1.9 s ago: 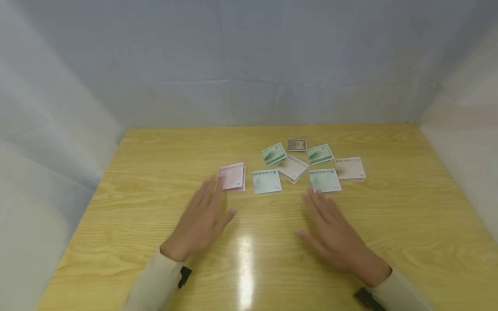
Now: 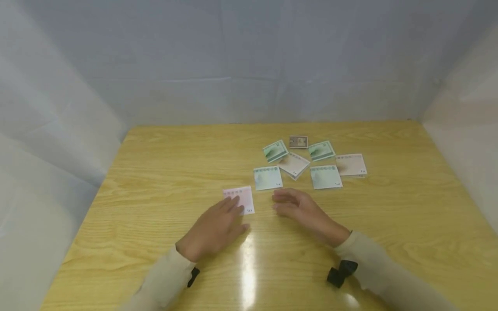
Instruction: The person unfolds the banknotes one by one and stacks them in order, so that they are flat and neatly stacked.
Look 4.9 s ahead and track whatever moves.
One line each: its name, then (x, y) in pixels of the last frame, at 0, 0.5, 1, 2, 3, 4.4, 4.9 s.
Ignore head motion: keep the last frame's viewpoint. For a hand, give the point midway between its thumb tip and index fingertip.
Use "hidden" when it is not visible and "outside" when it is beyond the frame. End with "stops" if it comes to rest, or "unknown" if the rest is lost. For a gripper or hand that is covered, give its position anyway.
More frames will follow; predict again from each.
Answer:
pink 100 banknote: (240, 200) (251, 211) (263, 210) (270, 209) (278, 202) stops
left hand: (240, 214) (250, 226) (261, 226) (267, 225) (273, 200) stops
right hand: (267, 198) (271, 198) (276, 195) (281, 190) (274, 193) stops

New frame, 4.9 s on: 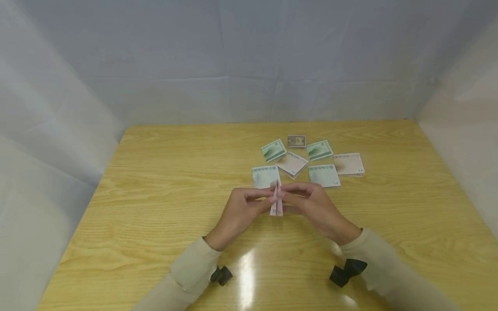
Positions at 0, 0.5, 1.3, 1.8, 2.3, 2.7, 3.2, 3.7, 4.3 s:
pink 100 banknote: (276, 200) (279, 199) (281, 211) (281, 216) stops
left hand: (269, 196) (263, 196) (247, 210) (245, 215) (244, 217) (242, 212) (241, 189) (243, 182) (244, 182)
right hand: (271, 190) (283, 191) (297, 206) (298, 211) (299, 210) (299, 206) (286, 189) (274, 182) (270, 183)

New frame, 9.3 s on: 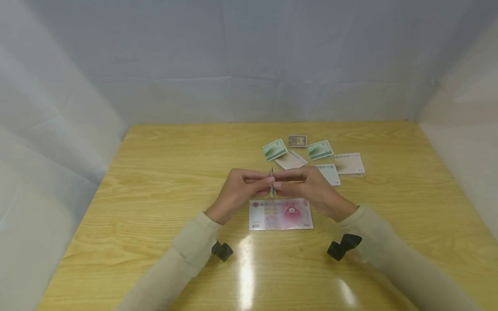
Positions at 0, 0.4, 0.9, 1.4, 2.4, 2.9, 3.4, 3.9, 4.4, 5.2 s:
light green 50 banknote: (272, 183) (273, 185) (277, 184) (279, 193) (280, 209) (280, 213) stops
left hand: (266, 179) (266, 180) (258, 179) (249, 189) (247, 206) (246, 210) (245, 211) (245, 203) (247, 197) (248, 198)
right hand: (266, 180) (268, 183) (281, 181) (292, 187) (296, 205) (298, 208) (299, 208) (312, 192) (325, 174) (321, 171)

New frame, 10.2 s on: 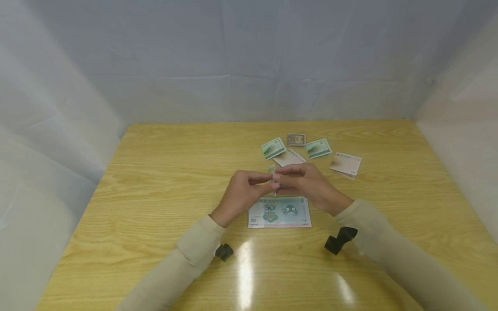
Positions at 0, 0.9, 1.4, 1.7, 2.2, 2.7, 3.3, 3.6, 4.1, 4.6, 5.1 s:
light green 50 banknote: (273, 181) (275, 183) (277, 193) (278, 199) (279, 208) stops
left hand: (271, 180) (255, 182) (245, 190) (245, 197) (245, 208) (244, 212) (244, 213) (243, 211) (245, 202) stops
right hand: (268, 174) (281, 177) (294, 187) (295, 194) (295, 204) (295, 205) (297, 203) (299, 197) (328, 175) (345, 166) (345, 163)

